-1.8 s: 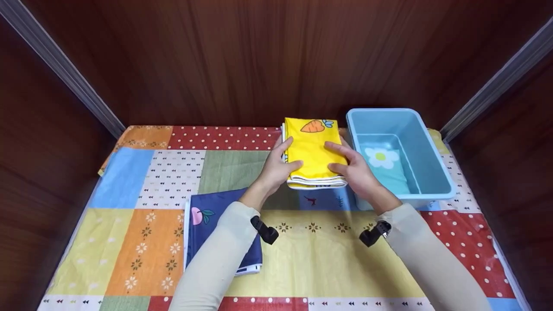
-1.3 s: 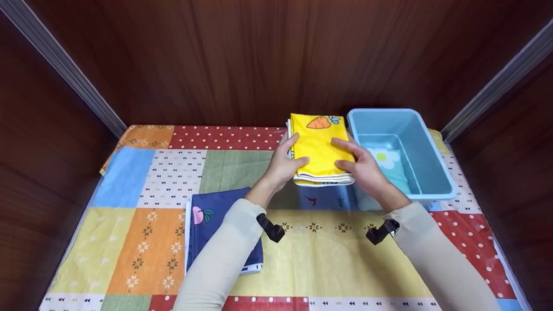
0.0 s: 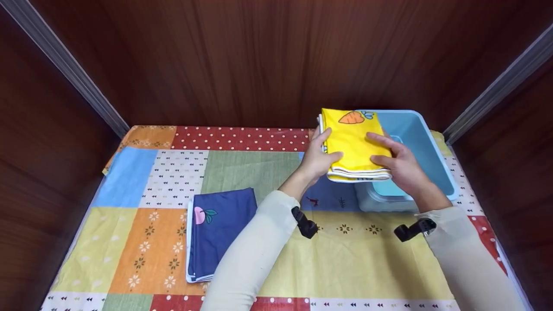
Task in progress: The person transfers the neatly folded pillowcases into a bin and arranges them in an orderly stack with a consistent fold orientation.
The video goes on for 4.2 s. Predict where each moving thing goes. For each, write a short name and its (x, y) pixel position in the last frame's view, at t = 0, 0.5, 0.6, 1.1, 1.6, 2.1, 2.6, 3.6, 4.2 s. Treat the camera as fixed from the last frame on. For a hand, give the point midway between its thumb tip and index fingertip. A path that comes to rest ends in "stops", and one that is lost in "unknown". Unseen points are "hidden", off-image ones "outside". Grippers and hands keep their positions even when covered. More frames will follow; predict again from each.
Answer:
yellow carrot-print pillowcase: (354, 145) (369, 144) (372, 144) (385, 144) (396, 145) (405, 145) (408, 147) (394, 170) (394, 170)
left hand: (340, 135) (354, 134) (357, 134) (368, 133) (372, 134) (383, 136) (387, 139) (387, 139) (381, 137)
right hand: (371, 141) (385, 140) (388, 140) (403, 139) (415, 139) (426, 138) (429, 138) (430, 139) (418, 140)

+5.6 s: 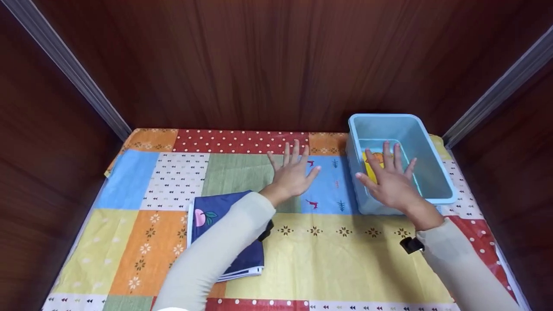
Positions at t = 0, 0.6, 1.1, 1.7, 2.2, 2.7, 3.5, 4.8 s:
left hand: (319, 153) (295, 163) (281, 175) (264, 186) (249, 192) (241, 203) (219, 213) (201, 215)
right hand: (366, 160) (349, 167) (330, 176) (312, 188) (297, 200) (282, 210) (263, 221) (259, 221)

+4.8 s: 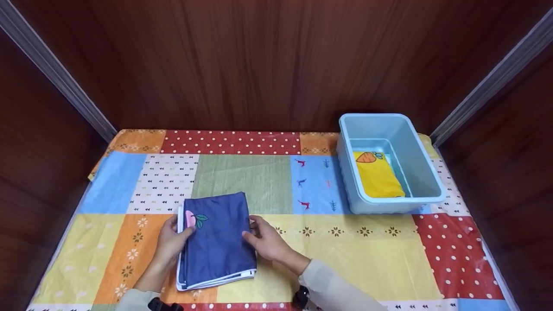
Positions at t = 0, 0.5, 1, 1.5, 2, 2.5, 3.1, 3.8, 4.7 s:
left hand: (190, 218) (192, 221) (193, 216) (195, 218) (197, 216) (202, 216) (211, 226) (209, 226) (207, 222)

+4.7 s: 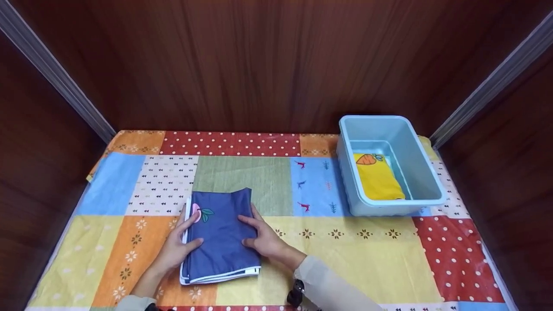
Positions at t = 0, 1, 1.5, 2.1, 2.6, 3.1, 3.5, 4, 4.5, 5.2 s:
navy peach-print pillowcase: (220, 236) (228, 225) (235, 219) (241, 212) (251, 204) (268, 196) (282, 193) (300, 191) (318, 191) (345, 190)
left hand: (207, 223) (212, 212) (217, 204) (222, 196) (230, 188) (245, 180) (259, 177) (276, 174) (293, 174) (320, 171)
right hand: (244, 227) (255, 216) (262, 209) (269, 202) (278, 194) (295, 185) (309, 183) (327, 181) (344, 182) (370, 181)

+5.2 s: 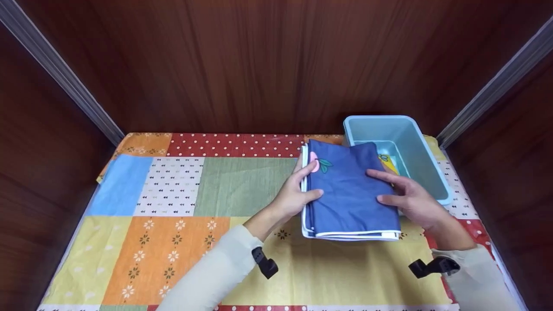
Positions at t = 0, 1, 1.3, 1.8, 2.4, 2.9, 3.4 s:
navy peach-print pillowcase: (349, 190) (383, 185) (392, 183) (405, 181) (411, 175) (414, 164) (414, 154)
left hand: (324, 172) (356, 166) (363, 164) (377, 162) (382, 156) (386, 145) (386, 135)
right hand: (374, 182) (408, 175) (419, 173) (432, 171) (439, 162) (443, 151) (441, 139)

